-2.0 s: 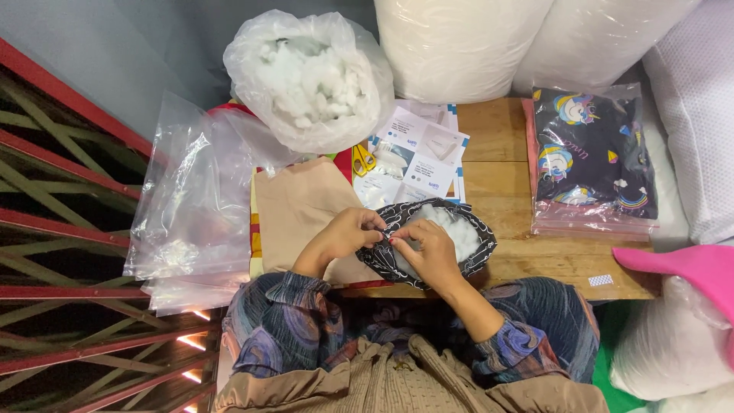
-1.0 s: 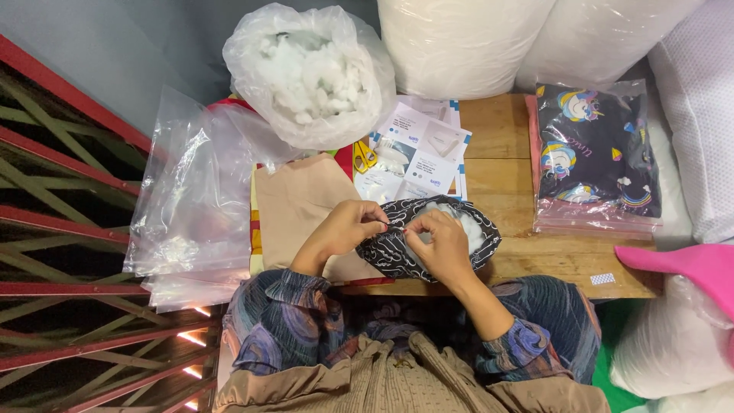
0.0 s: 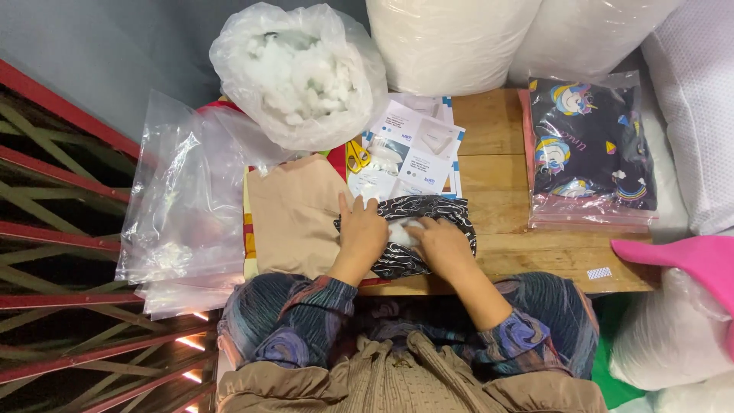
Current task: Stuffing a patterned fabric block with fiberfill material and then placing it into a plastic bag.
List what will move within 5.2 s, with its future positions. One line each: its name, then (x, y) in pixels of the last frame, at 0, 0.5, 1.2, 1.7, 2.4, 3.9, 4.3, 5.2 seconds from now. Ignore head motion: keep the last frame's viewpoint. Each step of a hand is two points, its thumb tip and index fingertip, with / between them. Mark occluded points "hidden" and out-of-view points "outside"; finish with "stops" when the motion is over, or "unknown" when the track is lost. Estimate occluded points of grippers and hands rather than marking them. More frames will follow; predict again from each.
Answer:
left hand: (385, 231)/(378, 226) (410, 241)/(409, 234) (368, 253)/(374, 229) (362, 240)/(366, 236) (381, 242)/(378, 239) (387, 235)/(386, 232) (369, 225)/(366, 220) (387, 245)/(398, 217)
right hand: (419, 248)/(408, 233) (440, 244)/(434, 225) (395, 250)/(392, 247) (390, 244)/(387, 242) (398, 247)/(401, 246) (448, 227)/(456, 232) (503, 219)/(513, 222) (417, 271)/(418, 201)

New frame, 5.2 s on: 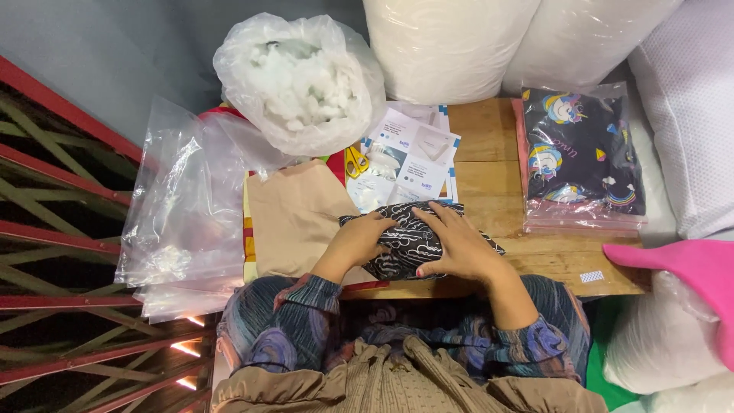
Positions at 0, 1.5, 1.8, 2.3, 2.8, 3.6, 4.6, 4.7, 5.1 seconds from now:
black and white patterned fabric pillow: (415, 241) (402, 221) (408, 221) (431, 209) (421, 237) (405, 224) (423, 205) (423, 206) (429, 207)
left hand: (385, 251)/(395, 224) (402, 223)/(391, 200) (408, 221)/(397, 199) (376, 219)/(352, 216) (390, 246)/(349, 208) (414, 252)/(411, 225) (401, 212)/(409, 189) (392, 204)/(403, 190) (405, 214)/(390, 187)
right hand: (415, 276)/(416, 208) (408, 210)/(414, 187) (435, 224)/(456, 219) (461, 207)/(465, 169) (489, 220)/(512, 198) (445, 200)/(474, 180) (452, 215)/(433, 184) (442, 218)/(429, 179) (443, 198)/(449, 191)

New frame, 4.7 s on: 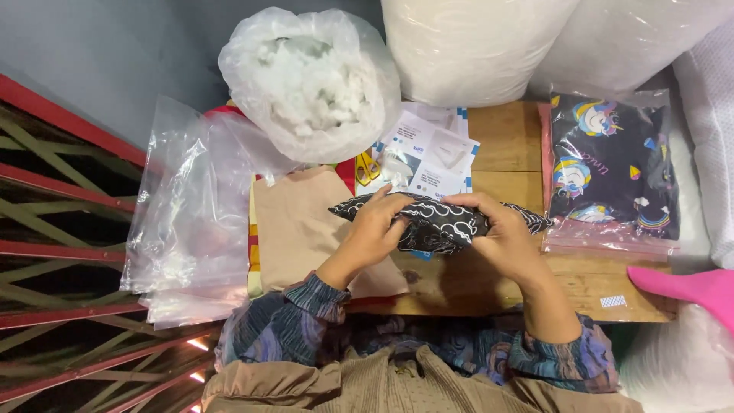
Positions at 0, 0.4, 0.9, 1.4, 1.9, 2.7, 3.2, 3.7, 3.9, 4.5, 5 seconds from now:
black and white patterned fabric pillow: (438, 224) (444, 224) (446, 225) (450, 231) (447, 218) (469, 154) (436, 235) (423, 233) (424, 236) (450, 201) (458, 213)
left hand: (406, 218)/(418, 205) (419, 230)/(404, 199) (410, 225)/(407, 197) (399, 206)/(403, 194) (389, 188)/(374, 155) (389, 185)/(387, 187) (411, 219)/(393, 184) (427, 271)/(417, 231) (426, 273)/(421, 231) (407, 202)/(375, 171) (420, 208)/(410, 207)
right hand: (458, 238)/(447, 197) (461, 217)/(468, 210) (464, 225)/(475, 199) (474, 217)/(476, 208) (493, 190)/(539, 148) (500, 196)/(498, 178) (483, 239)/(480, 216) (434, 273)/(425, 239) (473, 217)/(489, 212) (483, 216)/(492, 183) (484, 226)/(490, 191)

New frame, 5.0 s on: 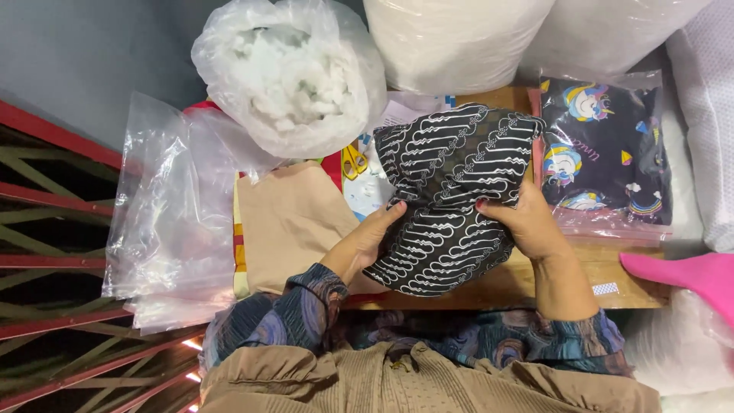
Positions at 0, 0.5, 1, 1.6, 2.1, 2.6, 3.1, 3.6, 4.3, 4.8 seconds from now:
black and white patterned fabric pillow: (450, 201) (441, 199) (422, 221) (422, 229) (424, 234) (423, 227) (467, 190) (454, 195) (413, 199) (422, 170)
left hand: (411, 196)/(402, 196) (414, 219)/(402, 194) (379, 216)/(351, 173) (412, 268)/(406, 232) (406, 211)/(384, 161) (396, 209)/(392, 194) (396, 192)/(370, 163) (407, 206)/(398, 181) (415, 272)/(399, 217) (374, 206)/(390, 181)
right hand: (476, 213)/(481, 177) (470, 211)/(472, 185) (471, 211)/(489, 175) (438, 204)/(438, 192) (445, 204)/(453, 188) (452, 221)/(460, 182) (498, 197)/(514, 176) (518, 164)/(543, 144) (441, 253)/(417, 229) (481, 199)/(473, 174)

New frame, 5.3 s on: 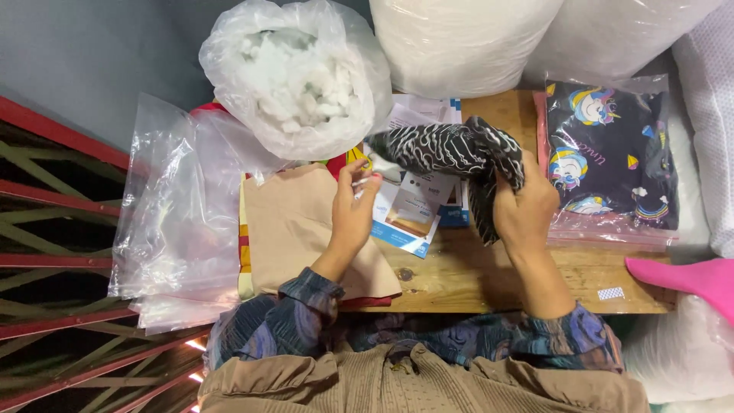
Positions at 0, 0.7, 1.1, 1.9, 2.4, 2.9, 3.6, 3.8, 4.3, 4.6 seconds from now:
black and white patterned fabric pillow: (461, 158) (418, 193) (429, 162) (427, 199) (437, 188) (436, 196) (459, 214) (432, 207) (413, 208) (410, 209)
left hand: (378, 176)/(365, 161) (396, 213)/(391, 197) (373, 216)/(369, 176) (402, 230)/(400, 190) (377, 200)/(374, 176) (377, 188)/(373, 174) (364, 184)/(375, 154) (379, 201)/(346, 150) (412, 229)/(412, 201) (409, 233)/(406, 203)
right hand: (501, 166)/(498, 157) (481, 212)/(496, 210) (492, 201)/(500, 159) (469, 200)/(469, 180) (484, 185)/(498, 156) (482, 209)/(490, 189) (550, 174)/(546, 163) (506, 163)/(534, 145) (421, 236)/(422, 207) (419, 239)/(419, 208)

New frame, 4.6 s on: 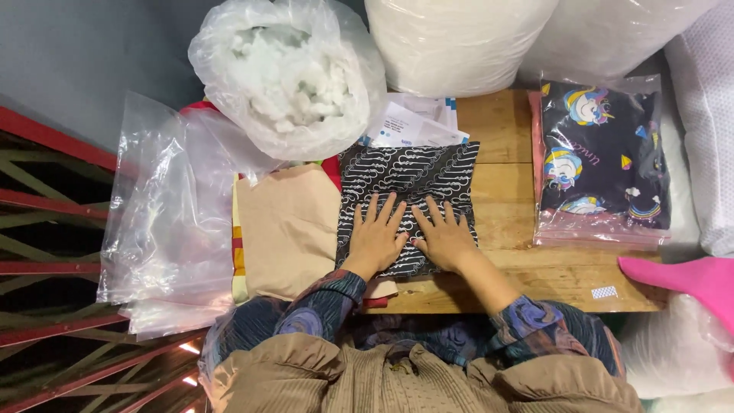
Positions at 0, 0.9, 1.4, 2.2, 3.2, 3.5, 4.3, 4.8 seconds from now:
black and white patterned fabric pillow: (407, 210) (433, 190) (457, 205) (441, 232) (454, 163) (500, 161) (431, 193) (437, 172)
left hand: (406, 234)/(403, 203) (393, 215)/(403, 197) (322, 171)/(380, 169) (376, 176)/(382, 185) (389, 214)/(344, 154) (379, 181)/(377, 165) (382, 246)/(401, 217) (392, 203)/(398, 177)
right hand: (416, 240)/(416, 209) (462, 208)/(488, 157) (522, 166)/(534, 151) (507, 176)/(508, 163) (489, 212)/(498, 172) (518, 212)/(521, 175) (423, 261)/(424, 212) (493, 197)/(466, 170)

